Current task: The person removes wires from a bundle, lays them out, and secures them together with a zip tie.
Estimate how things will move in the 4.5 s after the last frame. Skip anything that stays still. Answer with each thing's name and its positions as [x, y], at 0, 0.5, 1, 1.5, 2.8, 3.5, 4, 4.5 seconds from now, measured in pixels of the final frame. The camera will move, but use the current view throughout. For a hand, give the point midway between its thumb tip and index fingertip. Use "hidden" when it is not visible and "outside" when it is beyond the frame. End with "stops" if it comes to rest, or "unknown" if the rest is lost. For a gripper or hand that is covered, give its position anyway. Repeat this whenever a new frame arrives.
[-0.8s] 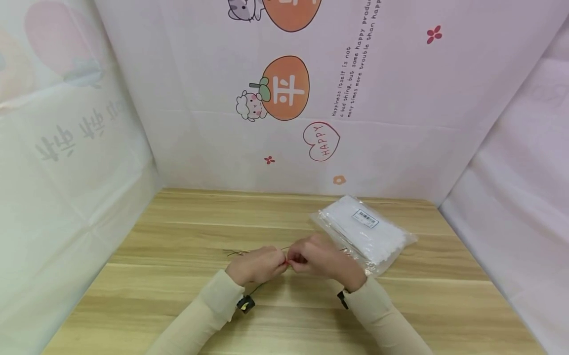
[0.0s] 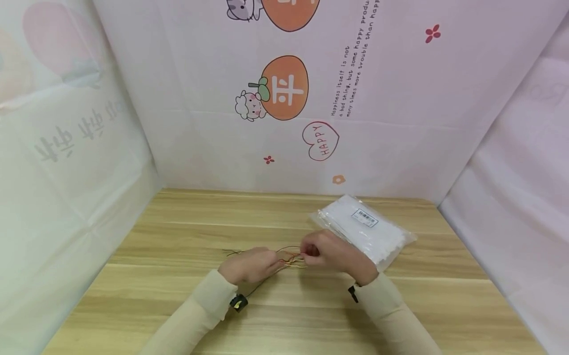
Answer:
left hand: [286, 269] [290, 267] [256, 268] [245, 265] [240, 265] [244, 262] [263, 262] [281, 265]
right hand: [309, 258] [297, 255] [321, 252] [337, 248] [348, 250] [338, 254] [313, 255] [280, 260]

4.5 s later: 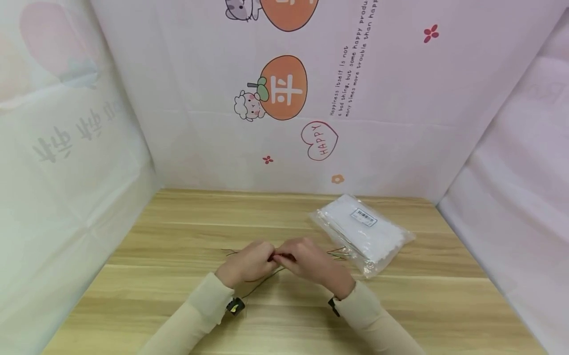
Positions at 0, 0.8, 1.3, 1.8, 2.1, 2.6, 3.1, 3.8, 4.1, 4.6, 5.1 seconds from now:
left hand: [280, 265] [278, 260] [277, 267] [277, 269] [276, 271] [267, 269] [248, 268] [237, 268] stops
right hand: [280, 260] [284, 256] [290, 258] [292, 262] [298, 263] [321, 258] [338, 254] [342, 253] [342, 255] [345, 258] [344, 260]

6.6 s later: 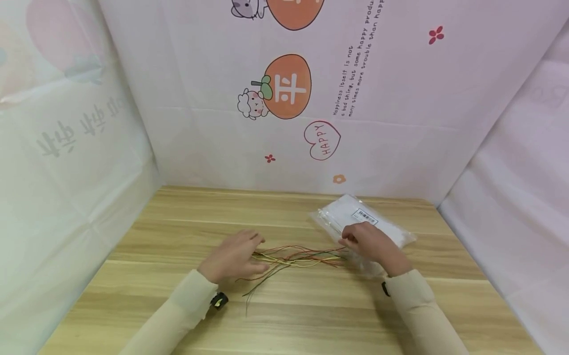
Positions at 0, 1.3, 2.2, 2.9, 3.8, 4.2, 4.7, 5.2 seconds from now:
white zip tie: hidden hidden hidden [336, 218] [322, 222] [326, 247] [307, 264] [312, 275]
right hand: [347, 244] [350, 230] [353, 231] [343, 220] [324, 222] [322, 241] [321, 269] [328, 282]

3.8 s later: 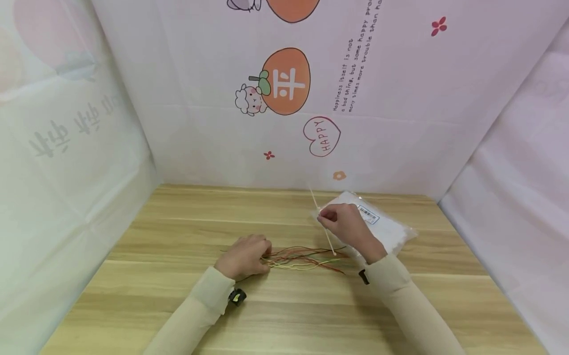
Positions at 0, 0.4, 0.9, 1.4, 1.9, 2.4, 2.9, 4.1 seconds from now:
white zip tie: [322, 220] [326, 245] [307, 263] [313, 274] [304, 275] [296, 270] [305, 293] [290, 272]
left hand: [274, 263] [274, 262] [273, 262] [273, 262] [274, 262] [274, 262] [274, 262] [278, 248]
right hand: [324, 220] [322, 239] [321, 268] [329, 281] [323, 279] [314, 278] [319, 299] [312, 301]

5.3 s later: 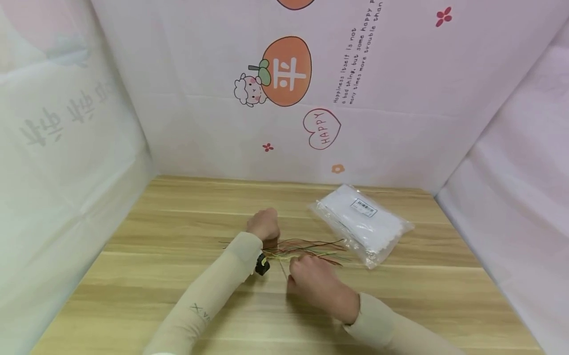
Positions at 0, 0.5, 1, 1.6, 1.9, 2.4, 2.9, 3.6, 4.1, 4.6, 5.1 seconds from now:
white zip tie: [282, 266] [280, 260] [287, 251] [292, 243] [293, 242] [293, 241] [293, 241] [294, 238] stops
left hand: [278, 232] [280, 235] [289, 233] [295, 228] [294, 227] [295, 228] [295, 228] [301, 227] [304, 228] stops
right hand: [303, 279] [304, 265] [305, 242] [301, 229] [300, 227] [299, 226] [297, 227] [300, 224] [303, 226] [307, 228] [308, 227]

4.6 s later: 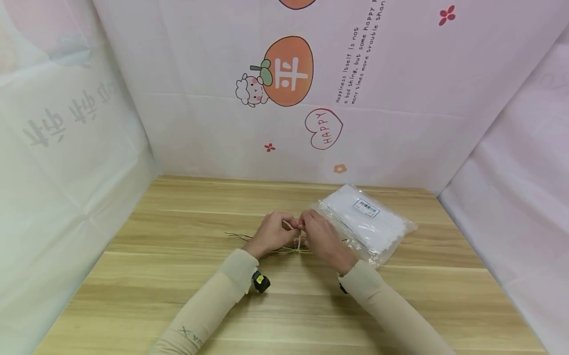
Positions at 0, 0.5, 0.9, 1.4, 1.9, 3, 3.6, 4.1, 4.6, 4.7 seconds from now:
white zip tie: [299, 239] [299, 238] [301, 239] [297, 241] [297, 240] [302, 232] [304, 229] [305, 219] [294, 211] [293, 210]
left hand: [306, 231] [309, 228] [308, 230] [303, 237] [303, 235] [307, 240] [305, 245] [303, 249] [295, 244] [295, 243]
right hand: [309, 229] [310, 228] [312, 229] [306, 226] [303, 228] [311, 226] [315, 213] [312, 213] [301, 241] [301, 242]

